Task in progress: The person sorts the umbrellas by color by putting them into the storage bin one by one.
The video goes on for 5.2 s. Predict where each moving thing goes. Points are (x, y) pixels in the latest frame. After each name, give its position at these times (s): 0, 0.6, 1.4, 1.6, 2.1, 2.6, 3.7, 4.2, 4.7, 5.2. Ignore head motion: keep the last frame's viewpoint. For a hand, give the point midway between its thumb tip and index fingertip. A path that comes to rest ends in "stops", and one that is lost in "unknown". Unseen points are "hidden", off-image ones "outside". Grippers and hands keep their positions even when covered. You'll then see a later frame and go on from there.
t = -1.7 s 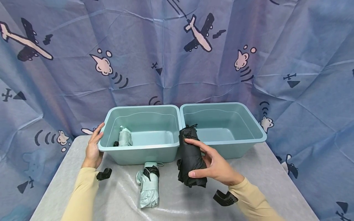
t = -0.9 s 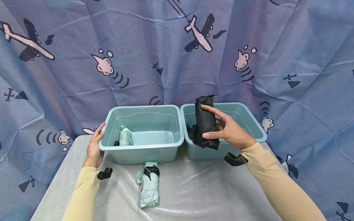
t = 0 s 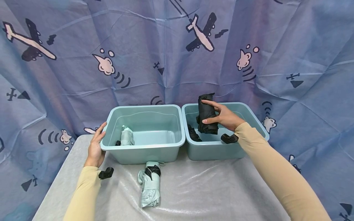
black folded umbrella: (207, 114) (205, 119) (203, 126) (203, 126) (202, 128) (201, 132) (203, 135) stops
right hand: (208, 111) (205, 117) (204, 127) (203, 128) (204, 131) (204, 130) (206, 123) (209, 121) (210, 123) (202, 136)

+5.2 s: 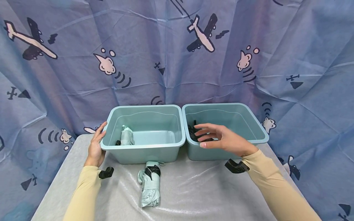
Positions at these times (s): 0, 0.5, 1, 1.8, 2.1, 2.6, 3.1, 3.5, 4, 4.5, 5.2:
mint green folded umbrella: (150, 184) (150, 184) (150, 184) (150, 184) (150, 184) (150, 184) (149, 184) (148, 184) (148, 184) (149, 184) (143, 173)
right hand: (203, 136) (188, 158) (176, 168) (167, 177) (161, 176) (152, 175) (149, 180) (148, 181) (148, 181) (146, 181) (139, 168)

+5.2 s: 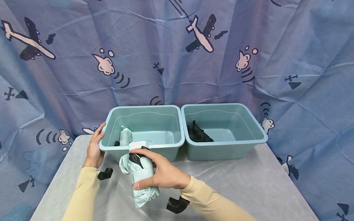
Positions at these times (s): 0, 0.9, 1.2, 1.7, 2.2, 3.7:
mint green folded umbrella: (142, 174) (142, 126) (141, 122) (140, 123) (138, 128) (135, 135)
right hand: (138, 168) (143, 120) (143, 117) (142, 118) (139, 122) (134, 134)

